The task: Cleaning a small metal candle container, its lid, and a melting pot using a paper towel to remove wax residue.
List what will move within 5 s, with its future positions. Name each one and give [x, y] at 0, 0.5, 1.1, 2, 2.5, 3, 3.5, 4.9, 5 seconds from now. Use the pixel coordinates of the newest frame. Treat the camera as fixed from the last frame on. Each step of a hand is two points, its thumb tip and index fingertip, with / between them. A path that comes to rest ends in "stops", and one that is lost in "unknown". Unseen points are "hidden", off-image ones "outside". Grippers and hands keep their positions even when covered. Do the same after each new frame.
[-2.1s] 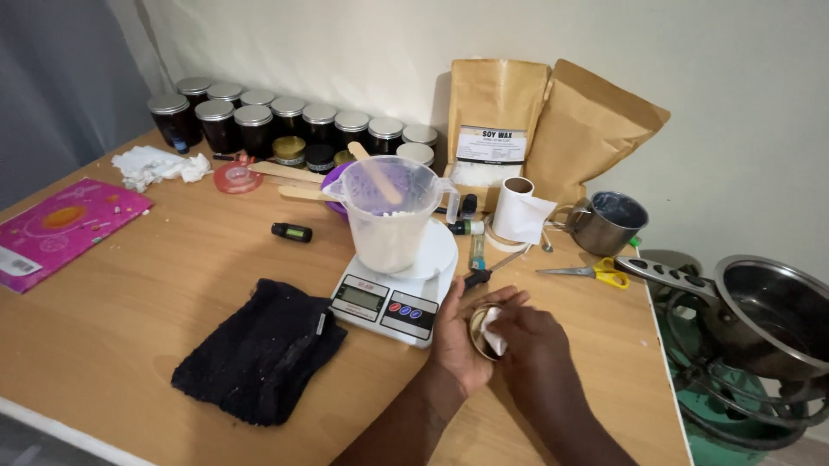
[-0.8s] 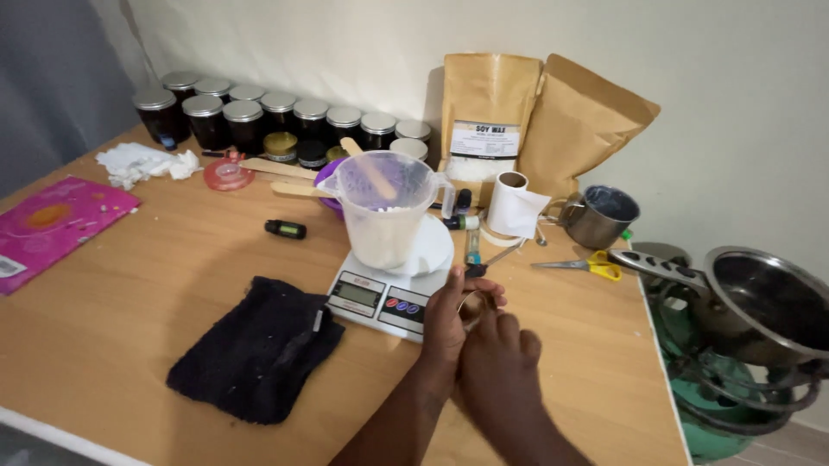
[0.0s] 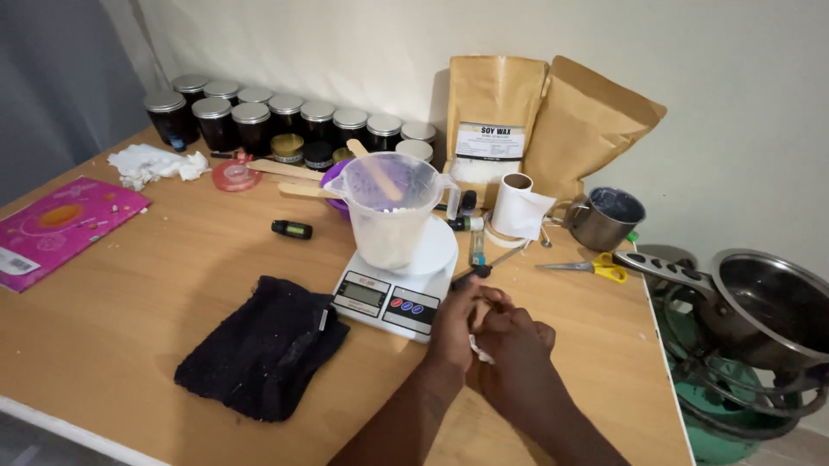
white paper towel: [478, 348] hidden hidden [563, 286] [535, 305] [476, 328] [465, 305] [525, 296] [490, 307]
left hand: [477, 277]/[497, 299] [474, 278]/[486, 294] [484, 280]/[497, 295] [431, 263]/[499, 262] [439, 260]/[498, 271] [437, 264]/[487, 280] [421, 266]/[477, 278] [422, 261]/[485, 267] [423, 262]/[489, 265]
right hand: [476, 374]/[474, 359] [467, 360]/[470, 331] [466, 353]/[475, 307] [563, 291]/[564, 268] [541, 314]/[538, 297] [496, 366]/[471, 346] [461, 364]/[448, 326] [535, 317]/[529, 300] [500, 338]/[482, 324]

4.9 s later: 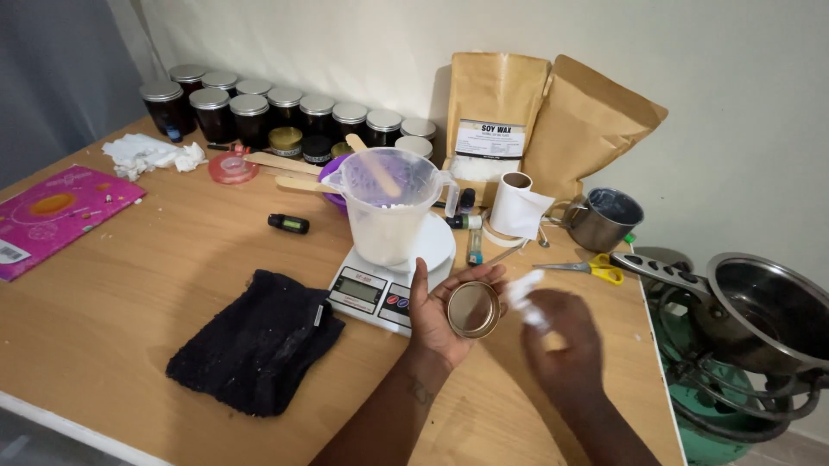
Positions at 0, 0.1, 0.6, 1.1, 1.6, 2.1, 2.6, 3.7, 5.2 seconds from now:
gold metal lid: [473, 309] [472, 311] [463, 304] [464, 305] [470, 314] [469, 311] [477, 317] [496, 301] [476, 320]
white paper towel: [525, 298] [489, 308] [456, 310] [472, 309] [513, 305] [521, 306] [475, 339] [526, 314] [499, 308]
left hand: [422, 260]/[485, 268] [423, 261]/[489, 266] [414, 261]/[467, 275] [420, 263]/[472, 277] [425, 261]/[480, 277] [428, 261]/[473, 278] [448, 263]/[497, 290] [465, 268]/[496, 264] [427, 265]/[501, 270]
right hand: [534, 320]/[529, 302] [499, 340]/[481, 325] [460, 376]/[437, 333] [457, 363]/[452, 328] [514, 325]/[534, 294] [521, 316]/[524, 306] [500, 352]/[467, 319] [512, 323]/[520, 298] [460, 339]/[485, 299]

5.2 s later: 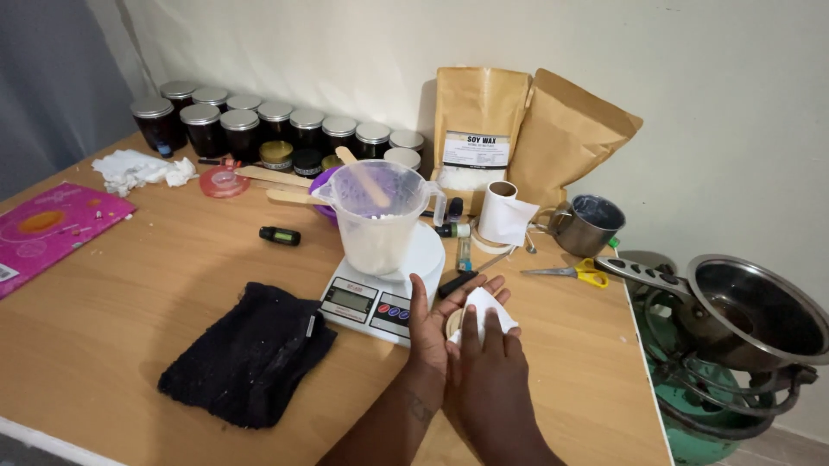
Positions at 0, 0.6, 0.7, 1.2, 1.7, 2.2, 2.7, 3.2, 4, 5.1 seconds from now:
white paper towel: [486, 315] [442, 328] [443, 330] [474, 313] [482, 342] [529, 311] [523, 297] [498, 280] [532, 287] [487, 312]
left hand: [415, 274]/[487, 277] [413, 277]/[497, 273] [413, 275]/[501, 272] [425, 269]/[494, 278] [403, 272]/[452, 264] [473, 279]/[505, 286] [469, 275]/[498, 288] [454, 272]/[491, 274] [472, 280]/[506, 292] [429, 268]/[479, 271]
right hand: [449, 346]/[472, 306] [438, 345]/[431, 327] [450, 345]/[438, 316] [477, 319]/[473, 300] [500, 312]/[489, 308] [541, 298]/[538, 294] [545, 290]/[539, 287] [516, 304]/[518, 290] [557, 286]/[539, 286] [469, 343]/[452, 309]

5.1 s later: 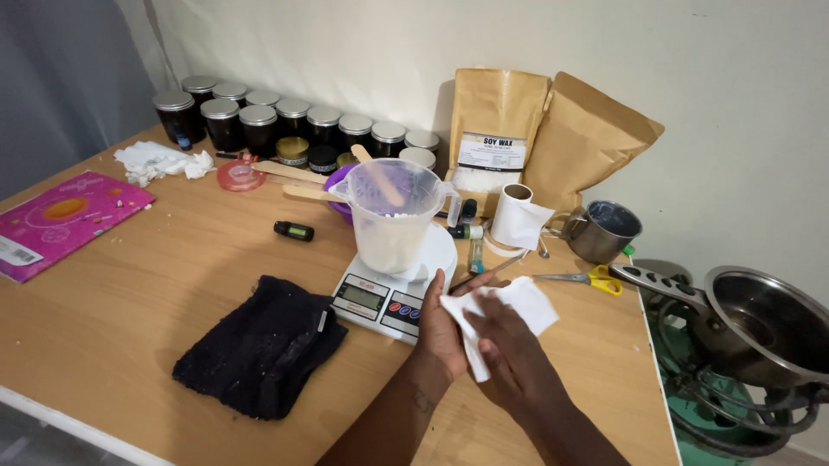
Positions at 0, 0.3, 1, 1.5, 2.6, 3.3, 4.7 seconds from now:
gold metal lid: [484, 337] [484, 336] [480, 326] hidden hidden [513, 330] [500, 322]
white paper towel: [503, 315] [509, 308] [607, 310] [491, 348] [471, 314] [524, 314] [516, 308]
left hand: [444, 269]/[494, 273] [494, 298]/[497, 283] [479, 281]/[486, 276] [488, 336]/[499, 307] [424, 270]/[481, 273] [484, 282]/[495, 271] [496, 306]/[493, 307]
right hand: [484, 346]/[467, 310] [525, 304]/[546, 280] [696, 301]/[696, 304] [472, 408]/[467, 394] [465, 348]/[455, 315] [537, 308]/[531, 329] [529, 312]/[525, 322]

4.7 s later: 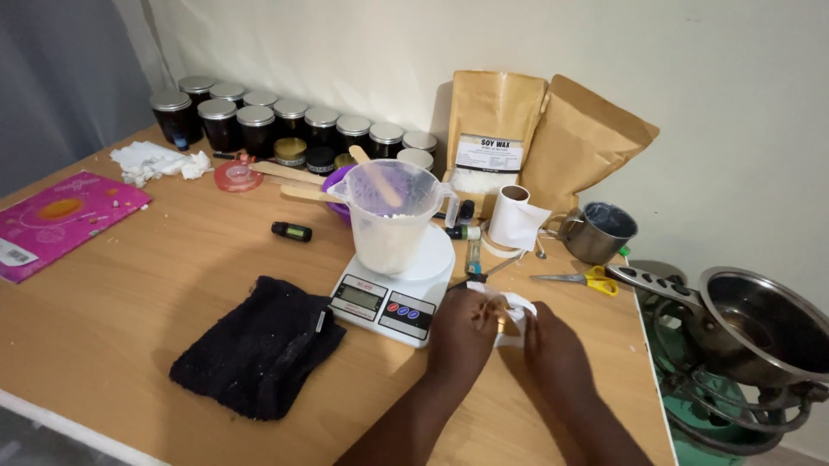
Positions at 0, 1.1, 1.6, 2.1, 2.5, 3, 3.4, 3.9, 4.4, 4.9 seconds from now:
gold metal lid: [500, 321] [493, 317] [496, 312] [497, 302] [498, 304] [498, 298] [483, 303] [510, 322] hidden hidden
white paper towel: [516, 308] [514, 308] [516, 299] [501, 306] [504, 293] [514, 293] [545, 290] [526, 294] [517, 308] [493, 319]
left hand: [496, 305]/[493, 307] [494, 303]/[488, 311] [501, 307]/[480, 310] [485, 304]/[478, 319] [499, 311]/[492, 316] [484, 297]/[511, 303] [470, 284]/[490, 295] [503, 304]/[527, 307] [474, 279]/[500, 294] [469, 282]/[500, 279]
right hand: [528, 312]/[524, 322] [519, 309]/[512, 336] [529, 313]/[527, 307] [495, 336]/[495, 304] [522, 312]/[500, 304] [523, 315]/[523, 304] [558, 304]/[569, 300] [538, 308]/[526, 335] [508, 322]/[517, 313] [486, 365]/[477, 339]

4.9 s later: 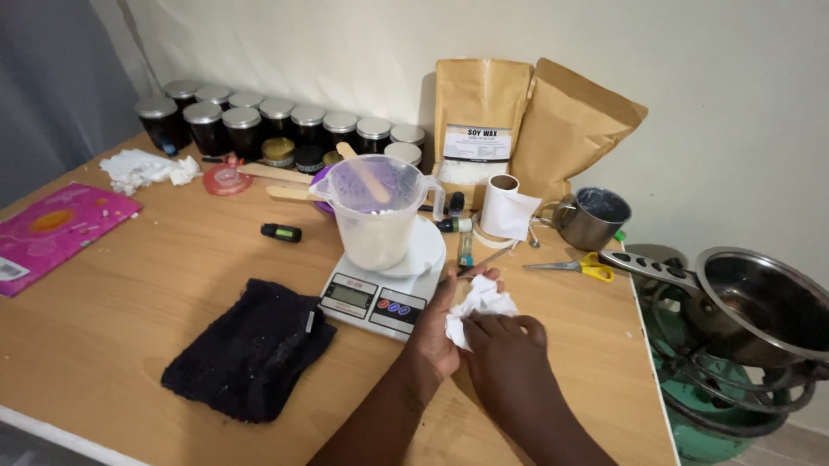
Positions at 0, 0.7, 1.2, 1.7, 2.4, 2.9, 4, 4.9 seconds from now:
gold metal lid: hidden [486, 305] [524, 266] stops
white paper towel: [479, 308] [517, 352] [517, 297] [477, 302] [443, 289] [452, 306] [467, 308] [590, 305]
black-handled screwdriver: [478, 265] [478, 265] [478, 265] [478, 265] [478, 265] [475, 261] [820, 302] [779, 302]
left hand: [451, 272]/[483, 268] [450, 268]/[465, 260] [448, 269]/[481, 274] [480, 305]/[499, 297] [432, 273]/[424, 267] [424, 271]/[443, 299] [443, 278]/[446, 318] [602, 319]/[593, 309]
right hand: [473, 354]/[464, 328] [508, 315]/[495, 322] [510, 306]/[522, 278] [491, 305]/[476, 281] [482, 309]/[463, 282] [466, 306]/[451, 288] outside [778, 291]/[793, 303]

